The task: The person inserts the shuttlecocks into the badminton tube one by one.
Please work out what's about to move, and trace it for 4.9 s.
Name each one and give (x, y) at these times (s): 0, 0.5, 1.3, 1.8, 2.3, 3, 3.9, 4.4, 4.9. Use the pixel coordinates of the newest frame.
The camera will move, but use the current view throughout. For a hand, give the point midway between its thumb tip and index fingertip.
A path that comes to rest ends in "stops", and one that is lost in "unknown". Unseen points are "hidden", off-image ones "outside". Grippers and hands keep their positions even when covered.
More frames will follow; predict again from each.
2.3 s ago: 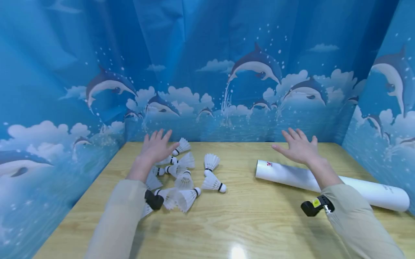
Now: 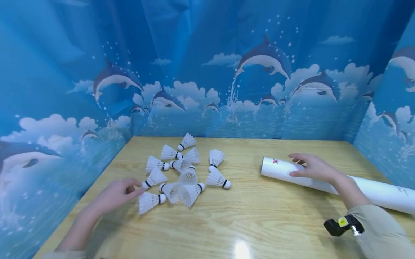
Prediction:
white badminton tube: (338, 185) (338, 186) (337, 186) (339, 185) (334, 182) (323, 176) (320, 173) stops
white shuttlecock: (151, 201) (151, 201) (148, 195) (151, 176) (166, 167) (195, 159) (232, 153) (240, 152) (244, 156)
left hand: (143, 189) (147, 193) (145, 189) (143, 171) (157, 163) (187, 154) (226, 148) (236, 148) (242, 149)
right hand: (288, 164) (285, 169) (284, 171) (285, 168) (283, 164) (273, 162) stops

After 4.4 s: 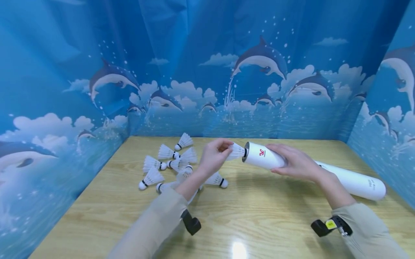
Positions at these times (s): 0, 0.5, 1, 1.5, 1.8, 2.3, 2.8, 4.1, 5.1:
white shuttlecock: (237, 151) (241, 155) (243, 154) stops
left hand: (233, 147) (239, 148) (244, 150) (245, 151) (244, 151) (243, 158) (240, 157) (180, 161) (154, 168)

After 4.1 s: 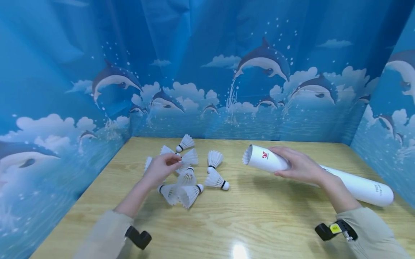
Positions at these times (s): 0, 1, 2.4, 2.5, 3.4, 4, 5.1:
white shuttlecock: hidden (153, 181) (147, 185) (147, 185) (147, 175) (167, 166) (209, 155)
left hand: (181, 162) (156, 169) (150, 174) (149, 174) (143, 165) (158, 159) (199, 153)

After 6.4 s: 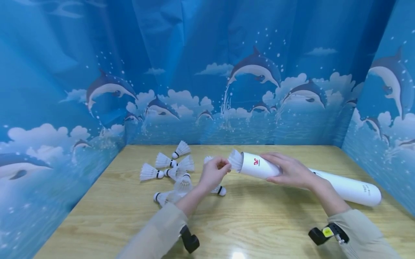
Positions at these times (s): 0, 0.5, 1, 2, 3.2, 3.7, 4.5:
left hand: (230, 166) (238, 170) (240, 169) (243, 166) (201, 169) (183, 183) (185, 192)

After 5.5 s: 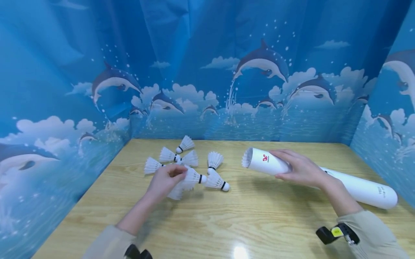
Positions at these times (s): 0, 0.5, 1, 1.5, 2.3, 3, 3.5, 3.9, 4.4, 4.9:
white badminton tube: (323, 178) (322, 178) (321, 177) (319, 178) (318, 178) (316, 176) stops
white shuttlecock: (193, 177) (206, 161) (225, 156) (236, 156) (242, 158) (244, 158) hidden hidden hidden hidden
left hand: (186, 173) (198, 160) (218, 154) (231, 154) (238, 153) (243, 159) (246, 161) (246, 161) (233, 162) (205, 164)

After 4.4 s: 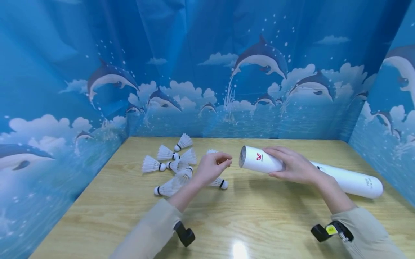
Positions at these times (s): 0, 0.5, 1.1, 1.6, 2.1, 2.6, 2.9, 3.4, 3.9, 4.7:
white shuttlecock: (166, 189) (166, 189) (166, 189) (173, 190) (167, 195) (167, 192) (171, 195) (183, 185) (204, 174) (230, 157)
left hand: (232, 160) (203, 162) (179, 178) (173, 185) (170, 186) (166, 181) (171, 179) (180, 170) (196, 163) (222, 156)

